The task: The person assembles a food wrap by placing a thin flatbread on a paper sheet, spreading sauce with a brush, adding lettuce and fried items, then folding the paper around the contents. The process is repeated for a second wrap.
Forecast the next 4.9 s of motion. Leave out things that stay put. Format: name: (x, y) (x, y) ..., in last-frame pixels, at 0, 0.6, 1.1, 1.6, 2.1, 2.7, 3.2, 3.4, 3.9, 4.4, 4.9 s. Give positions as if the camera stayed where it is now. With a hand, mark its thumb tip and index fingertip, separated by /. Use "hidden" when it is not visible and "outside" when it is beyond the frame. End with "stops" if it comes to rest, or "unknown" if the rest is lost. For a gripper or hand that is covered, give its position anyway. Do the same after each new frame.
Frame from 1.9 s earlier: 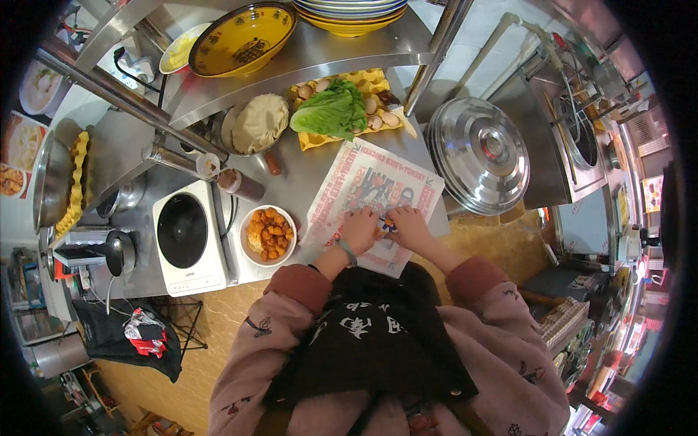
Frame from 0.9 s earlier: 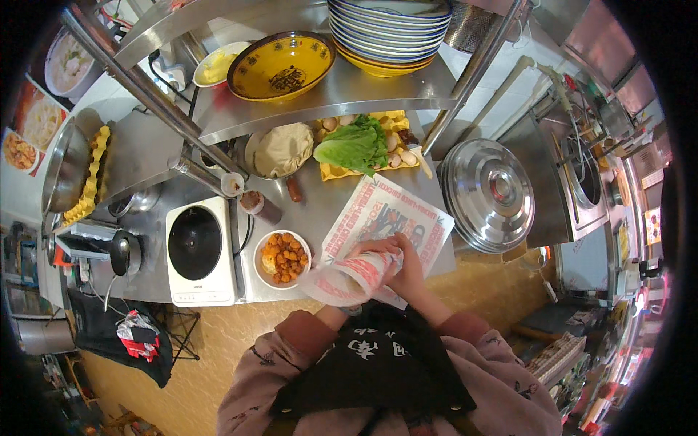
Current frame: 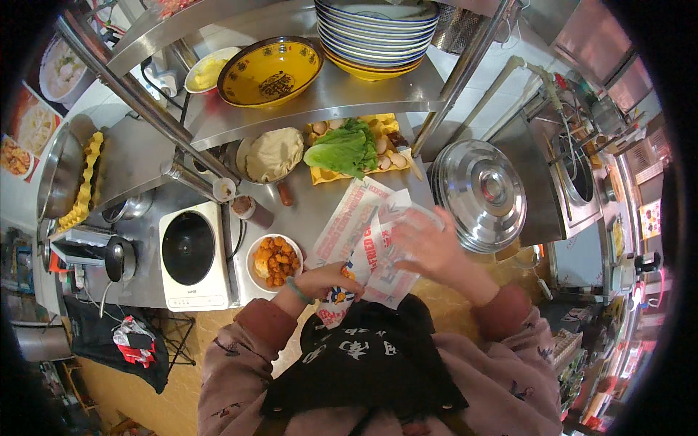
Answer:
wrap rolled in printed paper: (354, 275) (346, 302) (372, 274) (343, 300) (343, 306) (337, 304) (317, 336) (277, 363) (208, 404) (172, 406) (170, 385)
left hand: (361, 292)/(366, 284) (351, 319)/(356, 317) (361, 287)/(359, 269) (354, 309)/(358, 311) (344, 322)/(347, 313) (351, 314)/(351, 311) (321, 353)/(318, 341) (282, 377)/(278, 359) (222, 410)/(214, 401) (171, 403)/(174, 402) (168, 382)/(170, 381)
right hand: (405, 248)/(398, 235) (403, 272)/(389, 263) (409, 261)/(401, 279) (393, 273)/(374, 265) (397, 290)/(395, 285) (388, 281)/(373, 267) (343, 323)/(344, 321) (289, 352)/(298, 351) (202, 396)/(213, 391) (172, 328)/(176, 328) (132, 278)/(133, 275)

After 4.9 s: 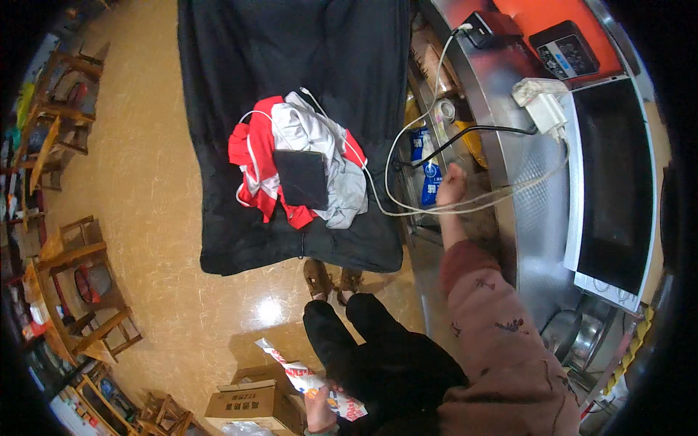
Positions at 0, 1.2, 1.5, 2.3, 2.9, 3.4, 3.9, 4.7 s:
wrap rolled in printed paper: (312, 384) (303, 332) (461, 407) outside outside outside outside outside
roll of sticker tape: (445, 111) (401, 315) (418, 412) outside outside outside outside outside
left hand: (324, 389)/(324, 386) (314, 352)/(323, 352) (442, 423)/(429, 429) outside outside outside outside outside
right hand: (446, 170)/(449, 170) (398, 315)/(393, 317) (412, 414)/(405, 409) outside outside outside outside outside

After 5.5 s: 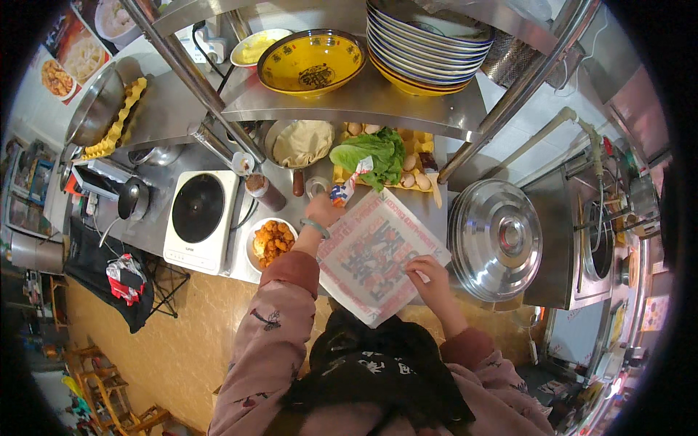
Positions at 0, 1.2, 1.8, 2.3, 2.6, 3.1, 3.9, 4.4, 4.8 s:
wrap rolled in printed paper: (341, 194) (351, 229) (369, 235) (357, 244) (359, 247) (355, 256) (362, 257) (457, 241) (521, 240)
left hand: (344, 211)/(329, 206) (347, 232)/(369, 227) (381, 254)/(384, 232) (382, 262)/(382, 242) (387, 268)/(385, 245) (391, 283)/(379, 242) (369, 266)/(363, 250) (385, 279)/(385, 258) (352, 280)/(356, 272)
right hand: (408, 273)/(409, 267) (365, 279)/(389, 234) (394, 266)/(422, 221) (403, 271)/(401, 266) (399, 268)/(399, 264) (388, 270)/(401, 251) (368, 299)/(384, 263) (454, 270)/(454, 258) (516, 250)/(531, 251)

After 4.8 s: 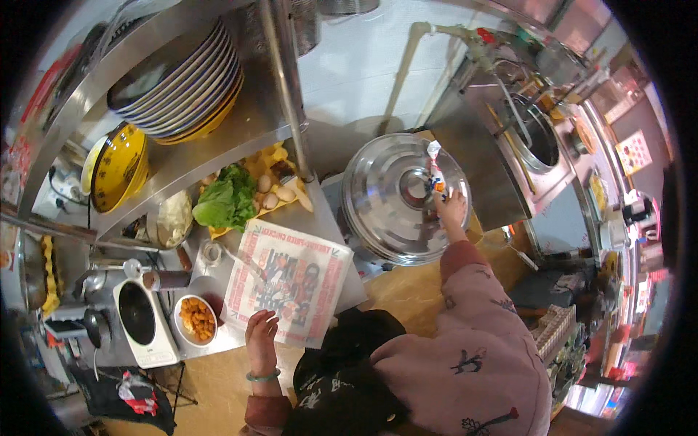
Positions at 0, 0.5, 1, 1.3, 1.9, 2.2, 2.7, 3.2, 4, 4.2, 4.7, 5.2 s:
thin round flatbread: hidden hidden hidden hidden hidden hidden hidden hidden (179, 242) (227, 270) (283, 284) (272, 290)
folded thin flatbread: (174, 218) (174, 218) (174, 218) (174, 218) (184, 215) (175, 219) (185, 222) (182, 227) (188, 247) (239, 276) (303, 284) (314, 283)
left hand: (265, 321)/(266, 311) (259, 336)/(260, 326) (209, 341)/(211, 338) (204, 336)/(209, 331) (194, 329)/(193, 321) (184, 235)/(181, 225) (202, 199)/(203, 200) (185, 209)/(189, 210) (186, 252)/(182, 243) (237, 274)/(235, 270) (276, 297)/(278, 289) (258, 290)/(262, 287)
right hand: (437, 195)/(455, 187) (438, 178)/(448, 169) (342, 254)/(345, 251) (216, 247)/(217, 243) (196, 215)/(198, 214) (206, 184)/(208, 175) (201, 187)/(203, 175) (190, 206)/(196, 194) (201, 231)/(202, 226) (244, 266)/(245, 264) (310, 277)/(312, 277) (316, 268)/(319, 258)

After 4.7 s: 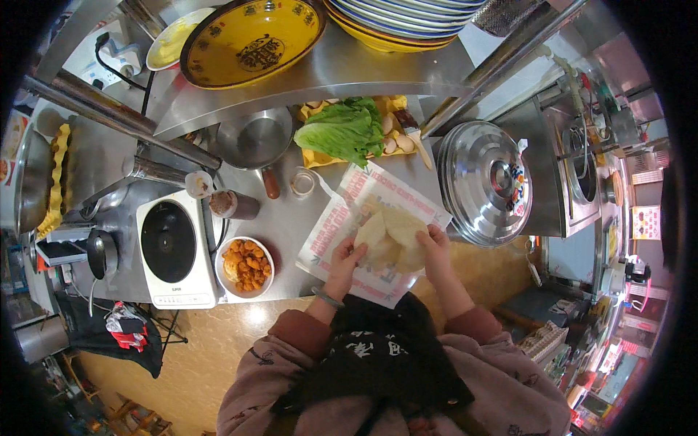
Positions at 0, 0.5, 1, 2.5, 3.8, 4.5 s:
thin round flatbread: (380, 234) (377, 240) (354, 232) (380, 215) (372, 240) (375, 241)
folded thin flatbread: (402, 239) (427, 241) (469, 194) (279, 141) stops
left hand: (367, 247)/(366, 239) (358, 237)/(362, 234) (315, 246)/(330, 235) (359, 220)/(361, 211) (299, 216)/(295, 208) (230, 210)/(257, 198)
right hand: (416, 234)/(415, 234) (438, 227)/(435, 216) (527, 183)/(505, 163) (414, 208)/(410, 203) (400, 229)/(402, 216) (424, 150)/(421, 153)

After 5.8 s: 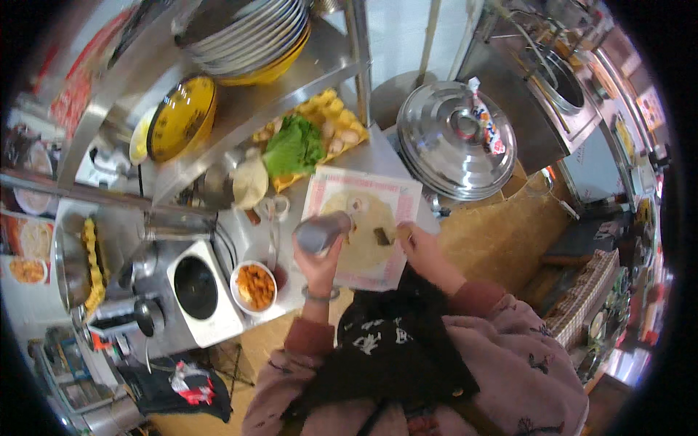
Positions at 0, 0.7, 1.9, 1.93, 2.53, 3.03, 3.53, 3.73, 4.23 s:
wooden-handled sauce brush: (395, 237) (391, 237) (403, 227) (403, 227) (406, 212) (406, 213) (403, 213) (397, 215) (394, 208)
left hand: (340, 236)/(306, 218) (332, 242)/(299, 228) (316, 228)/(291, 219) (314, 228)/(292, 220) (300, 227)/(288, 217) (310, 223)/(291, 213) (309, 223)/(291, 213) (310, 223)/(294, 213) (304, 222)/(288, 215)
right hand: (401, 238)/(401, 227) (389, 241)/(388, 234) (404, 227)/(403, 228) (405, 225)/(404, 227) (414, 215)/(410, 213) (416, 212)/(409, 212) (415, 210)/(407, 214) (410, 211)/(400, 216) (411, 206)/(403, 211)

